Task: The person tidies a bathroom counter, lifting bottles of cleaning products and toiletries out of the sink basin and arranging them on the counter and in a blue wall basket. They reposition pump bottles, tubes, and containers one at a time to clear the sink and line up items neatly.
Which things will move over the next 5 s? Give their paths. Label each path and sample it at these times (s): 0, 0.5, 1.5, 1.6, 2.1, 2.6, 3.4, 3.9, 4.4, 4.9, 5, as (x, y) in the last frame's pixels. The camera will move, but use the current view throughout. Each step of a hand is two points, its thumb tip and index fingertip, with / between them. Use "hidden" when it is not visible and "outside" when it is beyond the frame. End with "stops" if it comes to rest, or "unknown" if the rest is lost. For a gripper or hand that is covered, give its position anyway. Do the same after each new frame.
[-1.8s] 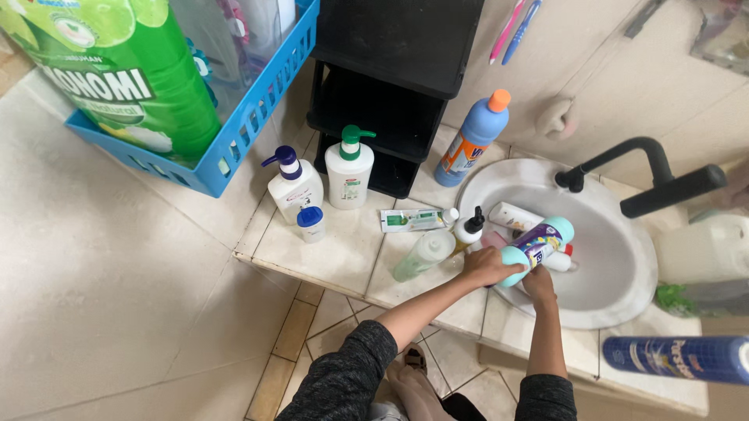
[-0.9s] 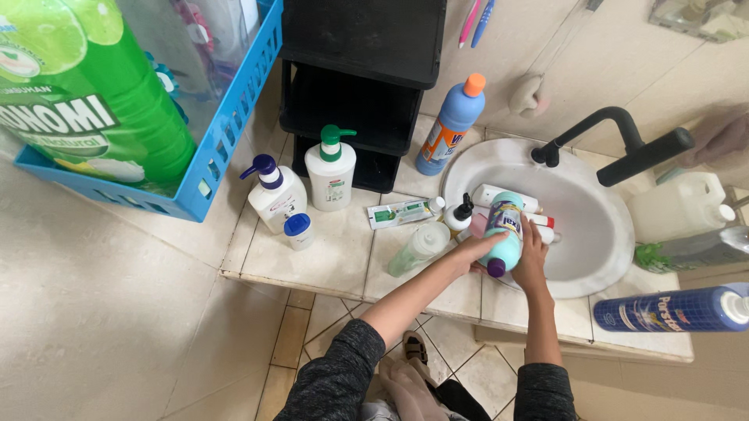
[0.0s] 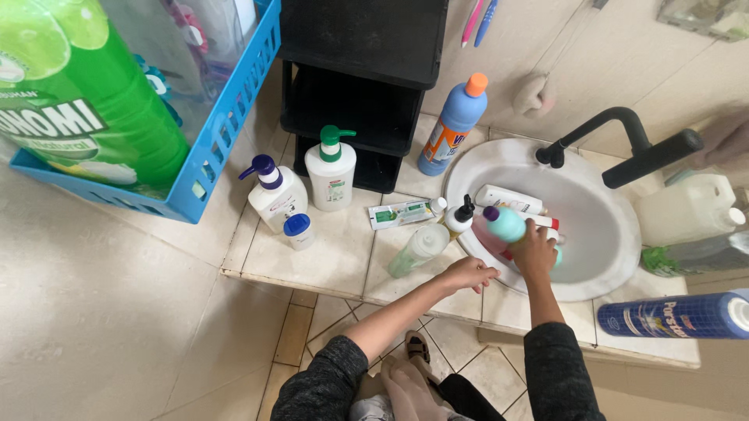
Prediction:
small white bottle with red cap: (540, 221) (540, 221) (540, 221) (540, 221) (535, 211) (532, 213) (573, 207) (539, 233) (364, 220) (331, 253) (332, 255)
left hand: (509, 270)/(495, 280) (505, 274)/(490, 275) (506, 247)/(495, 244) (508, 244)/(498, 243) (512, 236)/(505, 235) (510, 232)/(504, 231) (527, 233)/(519, 227) (516, 244)/(501, 221) (367, 236)/(349, 216) (328, 258)/(338, 245) (329, 263)/(341, 249)
right hand: (504, 242)/(527, 212) (515, 240)/(514, 212) (536, 217)/(542, 202) (532, 220)/(535, 200) (527, 220)/(522, 200) (516, 222)/(525, 208) (572, 205)/(556, 206) (530, 228)/(514, 218) (430, 258)/(429, 229) (379, 256)/(367, 248) (368, 263)/(362, 247)

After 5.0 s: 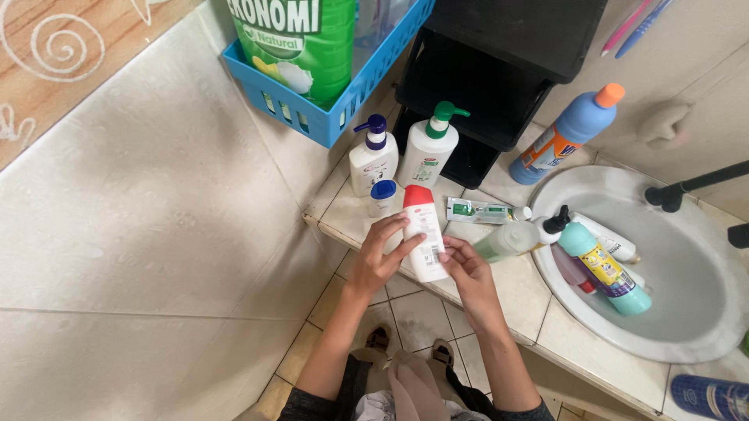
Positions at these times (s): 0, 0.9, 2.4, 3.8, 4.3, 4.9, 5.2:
small white bottle with red cap: (425, 234) (399, 227) (411, 196) stops
translucent pale green bottle: (506, 242) (506, 242) (506, 242) (454, 224) stops
yellow bottle with black pump: (545, 229) (545, 229) (545, 229) (536, 203) (518, 179) stops
white and green toothpaste tube: (486, 212) (486, 212) (486, 212) (486, 212) (486, 212) (482, 226) (483, 240)
left hand: (404, 245)/(422, 234) (398, 243)/(396, 221) (437, 245)/(439, 230) (456, 258)/(443, 213) (450, 263)/(438, 211) (442, 259)/(431, 206) (450, 251)/(430, 207)
right hand: (441, 257)/(438, 240) (397, 247)/(419, 213) (434, 290)/(438, 274) (515, 212)/(546, 200) (509, 195)/(540, 179) (484, 238)/(489, 217) (483, 252)/(491, 231)

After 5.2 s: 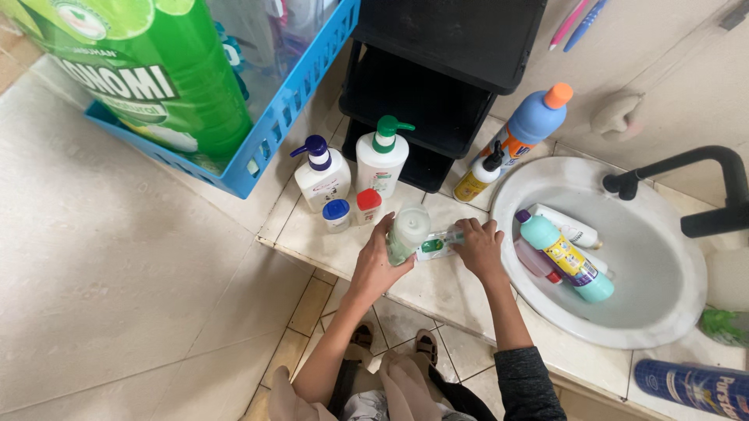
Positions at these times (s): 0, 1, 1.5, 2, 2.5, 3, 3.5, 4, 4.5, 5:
translucent pale green bottle: (407, 234) (450, 205) (443, 204) (442, 203) (430, 199) (419, 190) (416, 186) (429, 181) (424, 175) (428, 175)
white and green toothpaste tube: (448, 240) (484, 240) stops
left hand: (414, 257)/(390, 214) (441, 234)/(436, 193) (439, 231)/(434, 190) (438, 230)/(434, 188) (423, 226)/(420, 189) (414, 227)/(391, 187) (401, 237)/(388, 216) (444, 197)/(418, 159) (442, 186)/(409, 149) (445, 182)/(413, 150)
right hand: (452, 248)/(458, 226) (329, 403)/(336, 399) unknown

